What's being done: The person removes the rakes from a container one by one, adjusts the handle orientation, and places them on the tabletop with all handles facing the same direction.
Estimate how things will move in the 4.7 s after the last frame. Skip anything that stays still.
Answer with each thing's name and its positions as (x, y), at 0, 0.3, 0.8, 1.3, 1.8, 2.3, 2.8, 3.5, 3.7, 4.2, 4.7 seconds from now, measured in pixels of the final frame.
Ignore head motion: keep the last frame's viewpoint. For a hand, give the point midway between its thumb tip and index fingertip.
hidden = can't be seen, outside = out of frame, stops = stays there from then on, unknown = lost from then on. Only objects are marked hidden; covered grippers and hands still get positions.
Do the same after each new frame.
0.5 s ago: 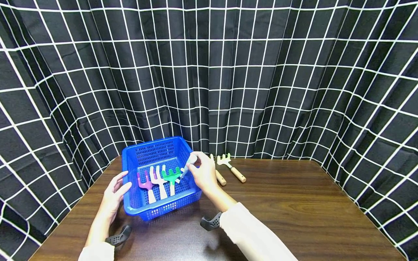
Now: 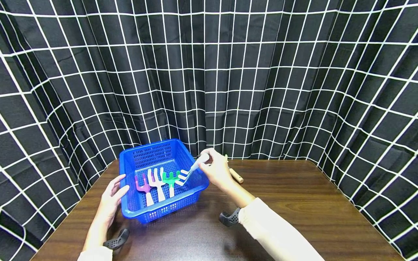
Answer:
light blue hand rake: (193, 168) (200, 170) (213, 164) (242, 160) (261, 164) (262, 169) (257, 170) (252, 171) stops
right hand: (205, 160) (216, 164) (234, 159) (264, 160) (281, 166) (280, 170) (275, 174) (267, 179) (265, 179) (265, 179) (263, 172)

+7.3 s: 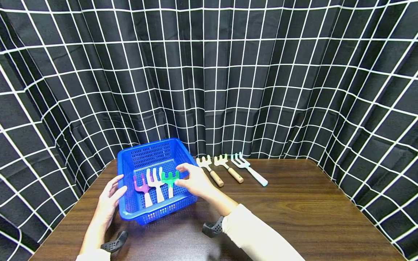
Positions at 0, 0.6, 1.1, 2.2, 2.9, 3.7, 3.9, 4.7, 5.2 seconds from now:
green rake with wooden handle: (170, 186) (170, 186) (170, 186) (169, 185) (168, 179) (171, 177) (172, 177) (179, 171) (192, 163)
right hand: (180, 176) (169, 178) (166, 188) (169, 199) (171, 183) (179, 169) (180, 167) (192, 158) (210, 152)

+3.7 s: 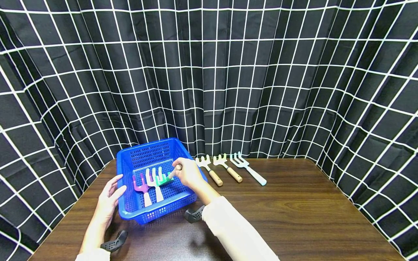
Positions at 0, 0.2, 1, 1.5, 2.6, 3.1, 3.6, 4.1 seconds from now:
green rake with wooden handle: (170, 176) (171, 177) (178, 170) (191, 162) (235, 155) (249, 159) (265, 163) (269, 166)
right hand: (178, 169) (179, 166) (191, 158) (209, 151) (254, 152) (267, 157) (283, 161) (285, 165)

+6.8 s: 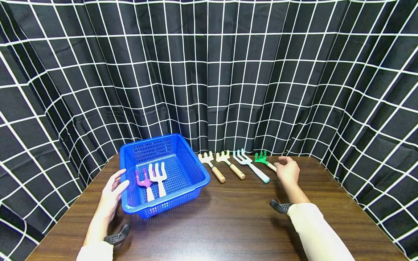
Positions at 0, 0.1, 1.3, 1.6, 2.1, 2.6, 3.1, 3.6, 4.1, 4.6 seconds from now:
light blue hand rake: (161, 186) (161, 186) (161, 186) (161, 186) (161, 186) (161, 186) (161, 186) (161, 185) (166, 185) (169, 183)
right hand: (283, 161) (278, 158) (222, 158) (206, 160) (183, 165) (165, 174) (160, 186) (159, 188) (165, 189) (168, 190)

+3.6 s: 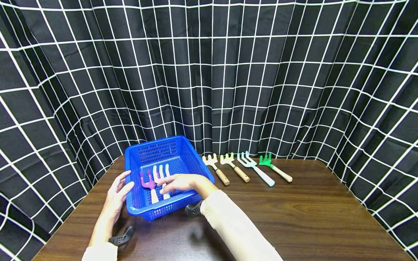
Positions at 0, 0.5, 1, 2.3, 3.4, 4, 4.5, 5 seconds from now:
light blue hand rake: (165, 187) (170, 187) (173, 185) (169, 171) (183, 169) (194, 166) (205, 168) (212, 168)
right hand: (163, 190) (169, 190) (172, 191) (179, 163) (188, 154) (200, 151) (212, 155) (232, 158)

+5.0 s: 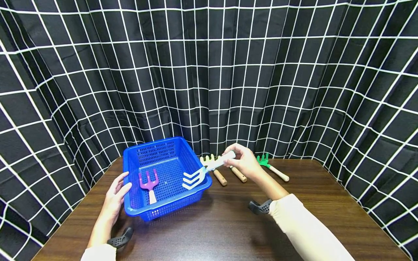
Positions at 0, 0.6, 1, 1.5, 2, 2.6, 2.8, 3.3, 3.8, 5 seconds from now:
light blue hand rake: (209, 168) (228, 157) (247, 156) (267, 156) (282, 161) (297, 165) (298, 167) (298, 168) (295, 171) (295, 170)
right hand: (229, 158) (253, 155) (269, 156) (291, 157) (305, 162) (319, 167) (318, 168) (323, 174) (318, 182) (321, 181)

